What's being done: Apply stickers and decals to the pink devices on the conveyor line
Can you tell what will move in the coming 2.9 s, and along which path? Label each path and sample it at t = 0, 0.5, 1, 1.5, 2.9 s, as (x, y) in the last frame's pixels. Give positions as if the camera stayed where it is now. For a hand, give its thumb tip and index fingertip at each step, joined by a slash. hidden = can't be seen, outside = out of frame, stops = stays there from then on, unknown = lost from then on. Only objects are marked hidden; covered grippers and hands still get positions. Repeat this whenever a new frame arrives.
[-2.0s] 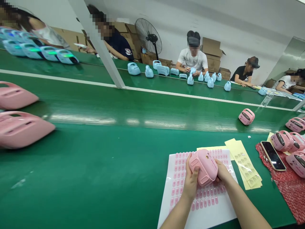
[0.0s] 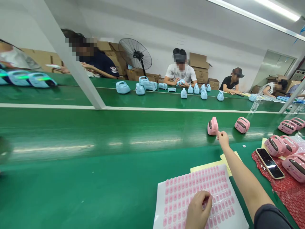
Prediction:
left hand: (211, 197)/(212, 203) (215, 198)/(215, 198) (217, 194)/(218, 186) (208, 177)/(206, 173) (212, 185)/(206, 195)

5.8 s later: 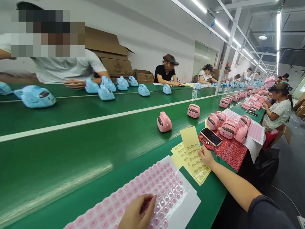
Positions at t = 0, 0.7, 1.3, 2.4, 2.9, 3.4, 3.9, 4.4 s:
yellow sticker sheet: (195, 153) (166, 184) (154, 221) (153, 208) (148, 211) (144, 214) outside outside
right hand: (198, 150)/(200, 153) (169, 181)/(171, 182) (145, 193)/(139, 197) (156, 205)/(154, 200) unknown

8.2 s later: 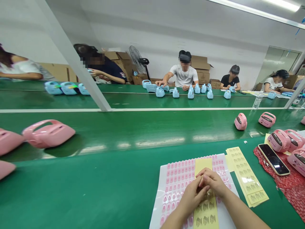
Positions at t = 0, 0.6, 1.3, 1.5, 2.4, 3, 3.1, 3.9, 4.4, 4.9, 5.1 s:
yellow sticker sheet: (205, 197) (206, 198) (206, 199) (206, 198) (203, 197) (202, 197) (202, 196) (202, 179) (204, 175) (206, 180) (206, 180)
left hand: (208, 185)/(206, 189) (208, 187)/(207, 196) (207, 182)/(209, 197) (206, 179)/(208, 193) (206, 181)/(206, 193) (204, 180)/(203, 191) (205, 181)/(203, 193) (201, 178)/(205, 180) (204, 186)/(208, 186) (207, 191)/(210, 187) (208, 191)/(211, 188)
right hand: (203, 176)/(200, 188) (202, 177)/(203, 192) (204, 178)/(203, 191) (204, 176)/(203, 189) (201, 175)/(204, 188) (201, 180)/(202, 190) (201, 179)/(203, 191) (211, 165)/(207, 169) (213, 164)/(210, 159) (212, 170)/(208, 170) (211, 170)/(208, 172)

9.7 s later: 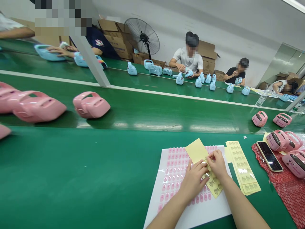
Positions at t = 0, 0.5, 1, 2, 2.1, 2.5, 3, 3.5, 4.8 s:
yellow sticker sheet: (204, 167) (205, 168) (205, 167) (205, 167) (205, 168) (205, 167) (207, 173) (208, 173) (202, 171)
left hand: (206, 179)/(210, 175) (206, 178)/(210, 175) (206, 179)/(210, 175) (206, 179)/(210, 175) (206, 179)/(209, 175) (206, 179)/(209, 175) (207, 181)/(209, 180) (207, 181)/(210, 179) (140, 131)/(137, 131)
right hand: (209, 157)/(209, 159) (211, 157)/(211, 159) (212, 156)/(212, 159) (211, 156)/(211, 159) (211, 156)/(211, 159) (210, 156)/(209, 158) (210, 156)/(209, 158) (210, 157)/(210, 159) (202, 164)/(201, 168)

